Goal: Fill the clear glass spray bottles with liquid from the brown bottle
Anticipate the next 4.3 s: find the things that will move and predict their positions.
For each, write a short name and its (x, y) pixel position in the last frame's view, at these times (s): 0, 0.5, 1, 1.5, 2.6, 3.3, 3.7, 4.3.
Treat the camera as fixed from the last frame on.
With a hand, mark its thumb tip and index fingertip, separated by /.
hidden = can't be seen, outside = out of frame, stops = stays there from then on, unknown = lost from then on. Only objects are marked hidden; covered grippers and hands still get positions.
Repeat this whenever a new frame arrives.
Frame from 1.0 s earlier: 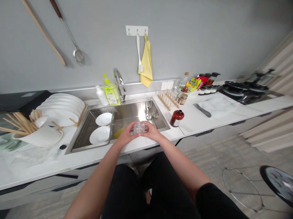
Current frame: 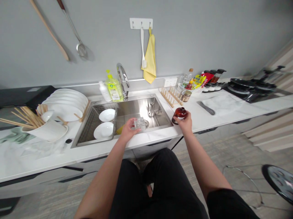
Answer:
clear glass spray bottle: (139, 124) (137, 123) (127, 116) (128, 118) (127, 117) (127, 118) (127, 117) (126, 115)
brown bottle: (179, 115) (167, 115) (142, 115) (140, 117) (139, 119) stops
left hand: (141, 130)/(136, 120) (138, 127)/(134, 118) (130, 120)/(124, 112) (131, 121)/(125, 112) (130, 120)/(126, 113) (130, 120)/(127, 113) stops
right hand: (173, 117)/(184, 111) (161, 118)/(167, 110) (139, 121)/(141, 111) (137, 123)/(138, 113) (137, 125)/(137, 114) stops

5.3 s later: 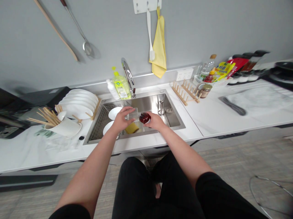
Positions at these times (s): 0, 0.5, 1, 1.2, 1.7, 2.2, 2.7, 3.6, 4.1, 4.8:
left hand: (135, 119)/(136, 109) (135, 119)/(136, 109) (135, 119)/(136, 110) (135, 119)/(137, 109) (136, 119)/(137, 110) (136, 119)/(138, 109) (136, 119)/(138, 109) (137, 118)/(139, 109) (138, 116)/(140, 108) (138, 115)/(142, 107)

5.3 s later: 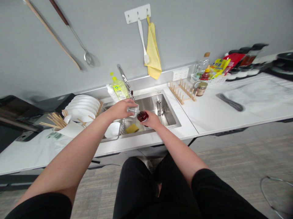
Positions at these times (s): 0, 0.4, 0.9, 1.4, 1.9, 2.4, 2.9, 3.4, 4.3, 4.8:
clear glass spray bottle: (133, 110) (135, 109) (136, 109) (137, 108) (139, 108) (139, 108) (140, 107) (141, 107) (134, 110) (129, 114)
left hand: (134, 114)/(139, 107) (134, 113)/(140, 106) (135, 112)/(140, 106) (135, 112)/(141, 106) (136, 111)/(143, 105) (137, 111)/(143, 105) (137, 110)/(144, 105) (138, 110)/(145, 104) (135, 113)/(139, 105) (132, 118)/(127, 107)

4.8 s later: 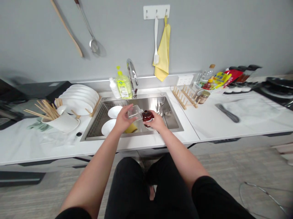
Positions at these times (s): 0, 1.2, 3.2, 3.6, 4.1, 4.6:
clear glass spray bottle: (135, 113) (135, 127) hidden (138, 131) (136, 131) (141, 133)
brown bottle: (148, 118) (194, 118) stops
white spray nozzle with tube: (73, 142) (73, 142) hidden (108, 130) (124, 132) (132, 130)
left hand: (138, 117)/(134, 105) (136, 131)/(130, 123) (71, 143)/(65, 144) (104, 133)/(101, 129) (125, 134)/(125, 130) (136, 132)/(133, 122)
right hand: (143, 123)/(147, 111) (187, 120)/(195, 112) unknown

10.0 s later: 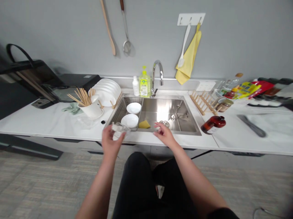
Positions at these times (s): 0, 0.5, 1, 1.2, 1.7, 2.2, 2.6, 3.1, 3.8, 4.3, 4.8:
clear glass spray bottle: (120, 130) (98, 129) (77, 128) stops
brown bottle: (213, 125) (213, 125) (213, 125) (213, 125) (213, 125) (213, 125) (215, 123) (205, 124) (172, 126) (170, 129) (169, 131)
small black bottle cap: (103, 122) (103, 122) (103, 122) (103, 122) (102, 122) (117, 124) (134, 125) (136, 123) (173, 120) (171, 124) (171, 126)
white spray nozzle with tube: (114, 127) (92, 128) (71, 128) hidden hidden hidden hidden hidden hidden hidden hidden
right hand: (154, 133)/(154, 124) (158, 129)/(158, 128) (159, 128)/(159, 127) (159, 128)/(158, 127) (158, 128)/(158, 127) (201, 131)/(209, 128) (208, 126)/(229, 121) (197, 126)/(206, 120) (166, 133)/(172, 121) (165, 136)/(169, 123) (164, 139)/(167, 124)

